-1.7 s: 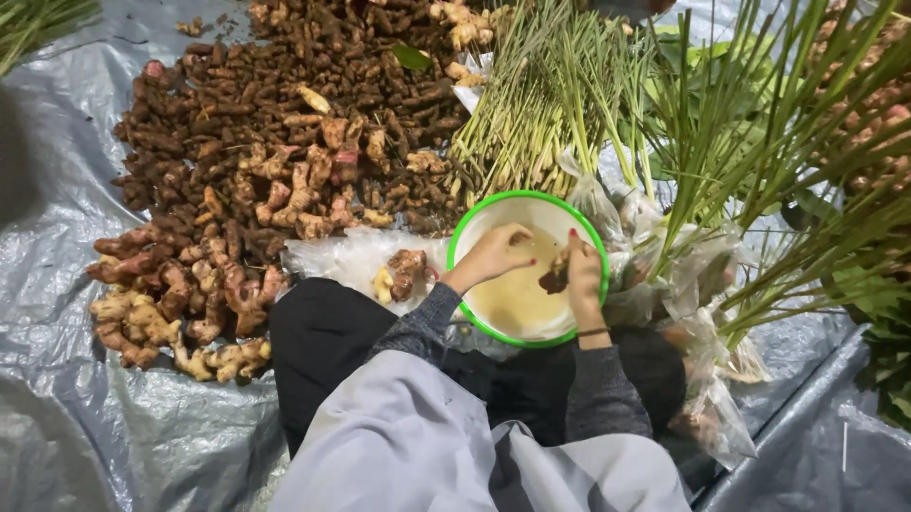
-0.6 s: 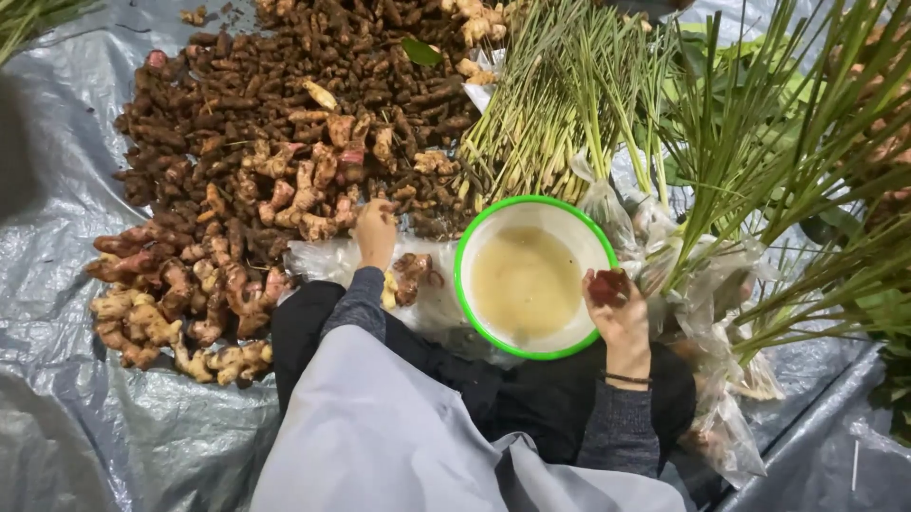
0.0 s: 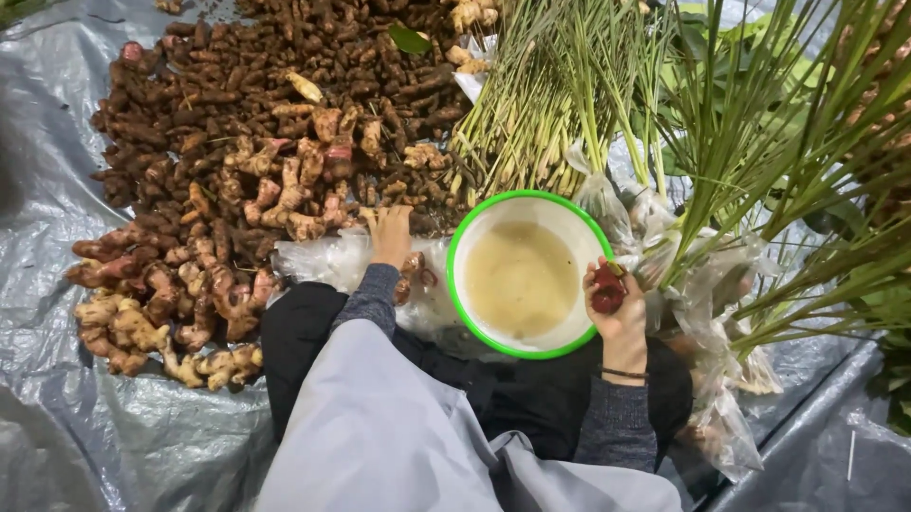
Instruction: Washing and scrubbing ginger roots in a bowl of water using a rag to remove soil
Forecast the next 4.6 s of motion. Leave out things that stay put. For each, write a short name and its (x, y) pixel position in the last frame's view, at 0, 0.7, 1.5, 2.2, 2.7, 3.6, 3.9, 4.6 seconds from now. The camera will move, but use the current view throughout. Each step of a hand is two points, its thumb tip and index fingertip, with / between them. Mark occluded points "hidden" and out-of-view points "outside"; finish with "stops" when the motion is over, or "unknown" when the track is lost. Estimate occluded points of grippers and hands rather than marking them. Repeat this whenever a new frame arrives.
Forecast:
dark red rag: (608, 292) (588, 292) (457, 341) hidden hidden hidden hidden hidden
small brown ginger root: hidden hidden (501, 257) (523, 267) stops
left hand: (402, 225)/(409, 211) (408, 224)/(406, 216) (496, 256)/(494, 241) (522, 265)/(522, 258) (500, 271)/(501, 271) (505, 270)/(499, 271) (512, 277)/(503, 273) (511, 277)/(505, 275)
right hand: (624, 266)/(602, 258) (606, 258)/(584, 255) (452, 355)/(445, 332) (534, 270)/(541, 261) (532, 274)/(533, 265) (532, 278)/(529, 269) (534, 268)/(536, 275) (527, 271)/(532, 266)

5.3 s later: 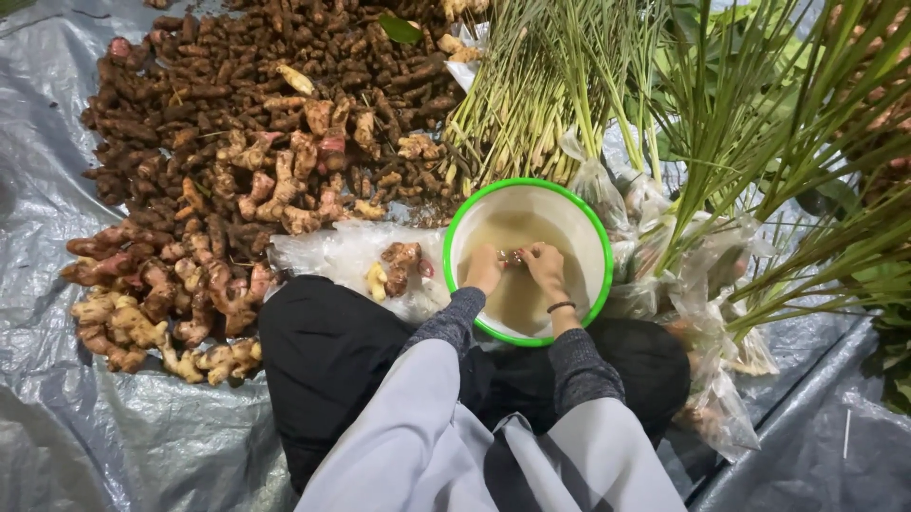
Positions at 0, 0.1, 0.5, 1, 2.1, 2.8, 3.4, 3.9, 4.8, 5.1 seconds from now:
right hand: (519, 254)/(522, 255) (519, 256)/(522, 257) (517, 254)/(518, 256) (510, 260)/(511, 255) (516, 257)/(514, 261) (500, 266)/(505, 249) (514, 259)/(510, 252) (510, 263)/(506, 253) (519, 251)/(519, 249) (520, 249)/(522, 251)

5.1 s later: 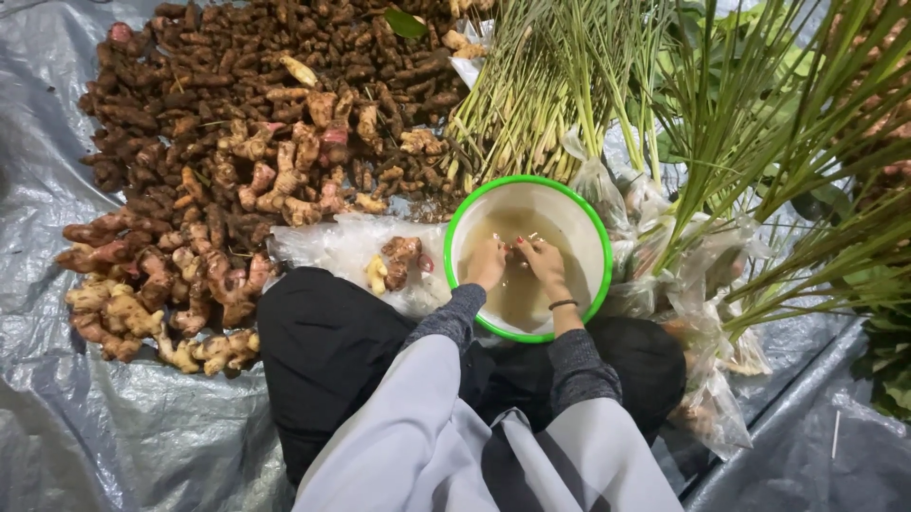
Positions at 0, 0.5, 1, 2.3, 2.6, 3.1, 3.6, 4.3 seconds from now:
right hand: (520, 244)/(522, 247) (522, 251)/(525, 246) (521, 247)/(522, 250) (523, 249)/(522, 247) (515, 258)/(515, 251) (544, 249)/(540, 248) (515, 253)/(516, 246) (509, 252)/(507, 244)

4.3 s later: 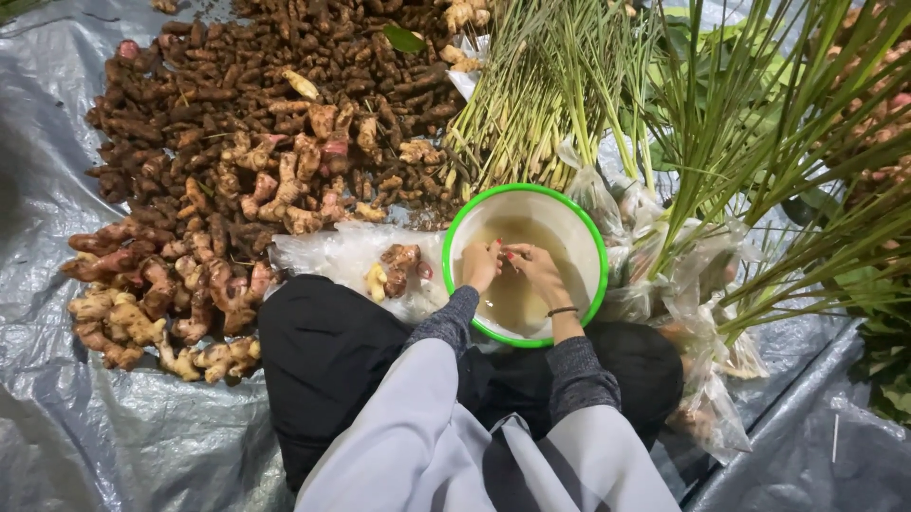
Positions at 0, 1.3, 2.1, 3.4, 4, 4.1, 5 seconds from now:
left hand: (497, 242)/(499, 257) (499, 236)/(504, 251) (504, 242)/(509, 251) (504, 266)/(504, 265) stops
right hand: (507, 255)/(505, 247) (522, 242)/(518, 231) (523, 248)/(524, 222) (515, 263)/(517, 246) (514, 259)/(513, 249) stops

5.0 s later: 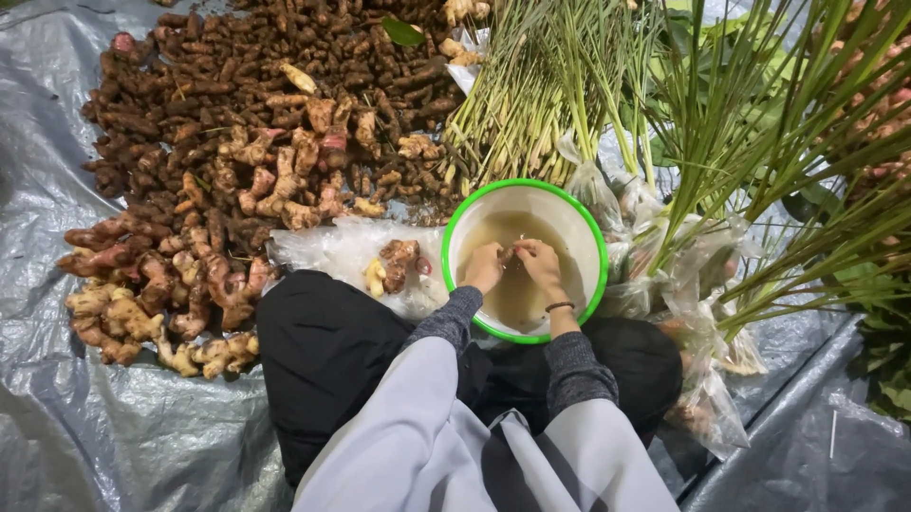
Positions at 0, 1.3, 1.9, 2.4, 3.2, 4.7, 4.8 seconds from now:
left hand: (500, 262)/(504, 253) (490, 258)/(493, 243) (520, 252)/(517, 246) (501, 232)/(503, 254) (513, 246)/(507, 257) (500, 227)/(498, 244) (501, 229)/(499, 244)
right hand: (516, 250)/(512, 241) (539, 253)/(535, 244) (527, 234)/(528, 225) (523, 231)/(521, 230) (529, 231)/(522, 236) (517, 237)/(513, 226) (517, 236)/(514, 227)

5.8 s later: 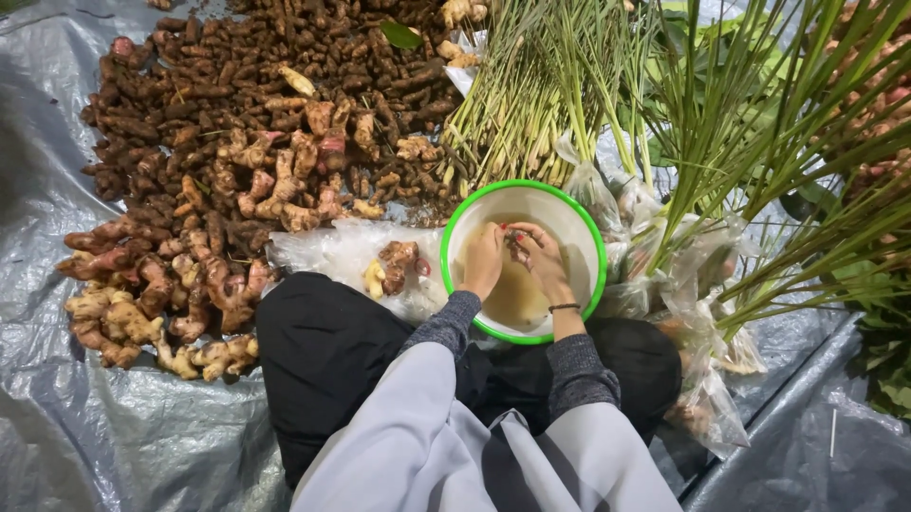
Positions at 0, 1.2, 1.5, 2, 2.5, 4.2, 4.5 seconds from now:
left hand: (501, 226)/(500, 239) (503, 229)/(502, 239) (507, 232)/(504, 241) (498, 248)/(494, 252) (510, 253)/(503, 256) (502, 245)/(508, 247) (504, 243)/(508, 251)
right hand: (519, 236)/(513, 225) (518, 237)/(514, 222) (518, 237)/(516, 226) (540, 255)/(536, 252) (511, 255)/(505, 240) (528, 240)/(521, 246) (507, 247)/(508, 236)

